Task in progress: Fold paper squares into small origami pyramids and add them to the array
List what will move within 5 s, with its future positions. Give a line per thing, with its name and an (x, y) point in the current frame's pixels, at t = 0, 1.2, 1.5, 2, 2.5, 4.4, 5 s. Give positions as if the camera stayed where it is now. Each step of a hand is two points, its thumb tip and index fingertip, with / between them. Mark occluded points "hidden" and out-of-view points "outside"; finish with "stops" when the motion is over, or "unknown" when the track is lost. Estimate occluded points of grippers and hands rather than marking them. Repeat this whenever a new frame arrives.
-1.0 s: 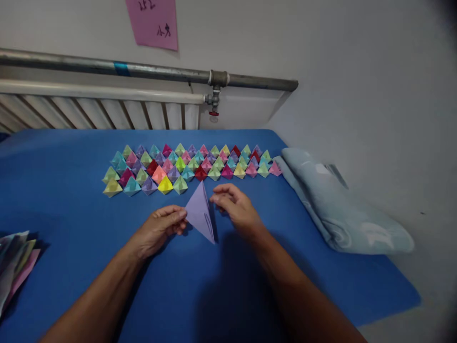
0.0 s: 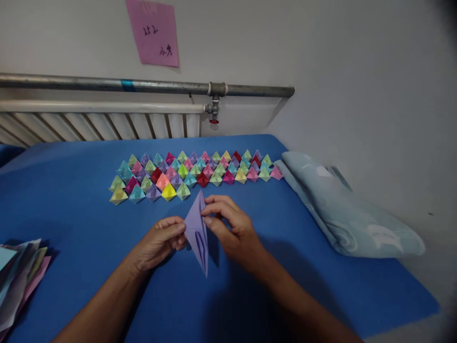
folded lavender origami paper: (197, 232) (192, 240) (190, 241) (185, 243) (193, 251) (193, 238) (192, 238)
left hand: (187, 224)/(183, 234) (188, 219)/(190, 227) (189, 222)/(189, 227) (187, 226)/(183, 224) (191, 235)/(190, 228) unknown
right hand: (209, 218)/(200, 217) (195, 235)/(189, 236) (194, 233)/(189, 237) (200, 240)/(191, 247) (191, 240)/(190, 226) (202, 232)/(195, 230) (202, 245)/(194, 233)

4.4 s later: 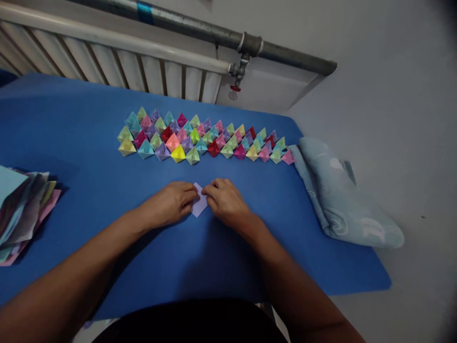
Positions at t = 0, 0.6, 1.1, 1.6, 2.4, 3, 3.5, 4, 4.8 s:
right hand: (209, 196)/(201, 194) (207, 206)/(201, 195) (210, 198)/(204, 199) (209, 195)/(209, 199) (207, 195)/(211, 195) (211, 195)/(213, 195) (214, 194)/(212, 194) (214, 194)/(212, 195) (198, 202)/(194, 201)

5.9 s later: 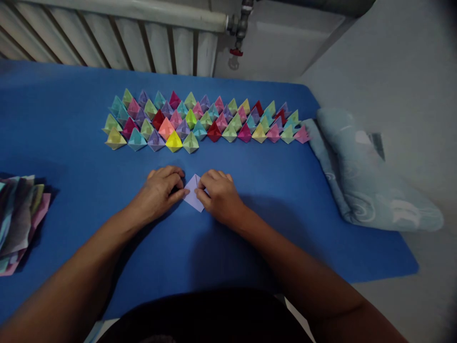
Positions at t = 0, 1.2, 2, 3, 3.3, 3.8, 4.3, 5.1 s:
folded lavender origami paper: (194, 192) (196, 194) (202, 161) (202, 183) (200, 179) (197, 189) (197, 193) (198, 185)
left hand: (188, 189)/(181, 190) (193, 179)/(198, 173) (193, 164)/(184, 158) (197, 176)/(189, 182) (191, 181)/(192, 181) (186, 182)/(191, 187) (187, 197)/(191, 193) (189, 186)/(184, 191)
right hand: (197, 187)/(199, 190) (198, 188)/(197, 173) (226, 154)/(217, 157) (202, 183)/(199, 185) (204, 180)/(201, 183) (203, 186)/(196, 184) (209, 197)/(205, 193) (210, 188)/(213, 194)

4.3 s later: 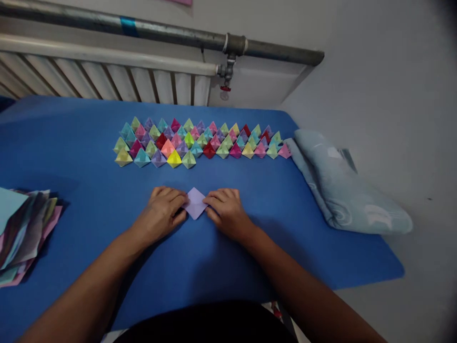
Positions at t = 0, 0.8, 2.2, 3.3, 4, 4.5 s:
folded lavender origami paper: (195, 203) (195, 196) (193, 198) (198, 197) (199, 194) (194, 188)
left hand: (186, 207)/(189, 203) (187, 196)/(182, 202) (186, 208)/(197, 202) (193, 203)/(196, 199) (192, 196)/(196, 192) (181, 185)/(189, 179)
right hand: (205, 207)/(202, 203) (206, 198)/(209, 204) (193, 209)/(188, 196) (223, 198)/(217, 194) (220, 194)/(216, 192) (198, 195)/(201, 181)

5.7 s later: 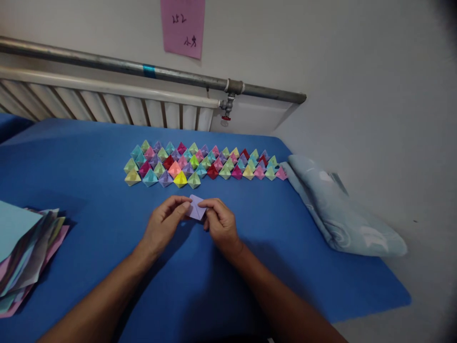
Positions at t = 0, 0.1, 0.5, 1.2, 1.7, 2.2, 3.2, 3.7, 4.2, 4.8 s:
folded lavender origami paper: (196, 208) (194, 210) (194, 215) (189, 215) (187, 216) (188, 218) (195, 226) (196, 227) (196, 224) (194, 224)
left hand: (191, 205)/(191, 202) (192, 205)/(188, 201) (195, 206)/(190, 200) (186, 201)/(184, 200) (185, 201)/(185, 197) (191, 208)/(187, 209) (188, 226)/(196, 231) (190, 235)/(197, 230) (192, 230)/(193, 226) (189, 221)/(185, 227)
right hand: (208, 208)/(197, 206) (205, 211)/(195, 209) (194, 216)/(196, 207) (185, 221)/(194, 205) (188, 222)/(194, 208) (190, 227)/(193, 208) (199, 230)/(194, 232) (203, 230)/(197, 229) (202, 225)/(198, 227) (200, 219)/(200, 220)

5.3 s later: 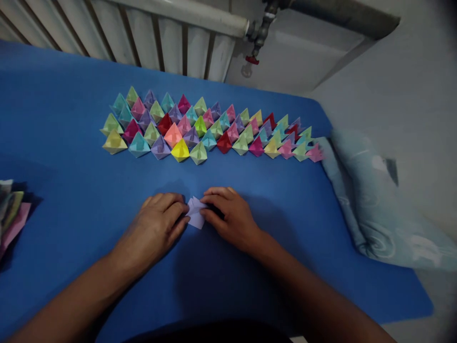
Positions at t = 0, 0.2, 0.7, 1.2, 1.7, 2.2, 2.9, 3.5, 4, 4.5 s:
left hand: (189, 215)/(189, 211) (189, 216)/(190, 211) (189, 217)/(193, 212) (188, 217)/(194, 211) (190, 219)/(201, 211) (195, 208)/(197, 197) (193, 205)/(195, 187) (178, 218)/(197, 209) (192, 204)/(197, 201) (197, 210)/(193, 209)
right hand: (201, 209)/(197, 202) (200, 209)/(197, 199) (203, 210)/(196, 211) (204, 213)/(196, 215) (206, 211)/(196, 210) (203, 206)/(199, 202) (200, 203)/(202, 207) (202, 204)/(204, 199) (203, 204)/(206, 196) (227, 197)/(226, 194)

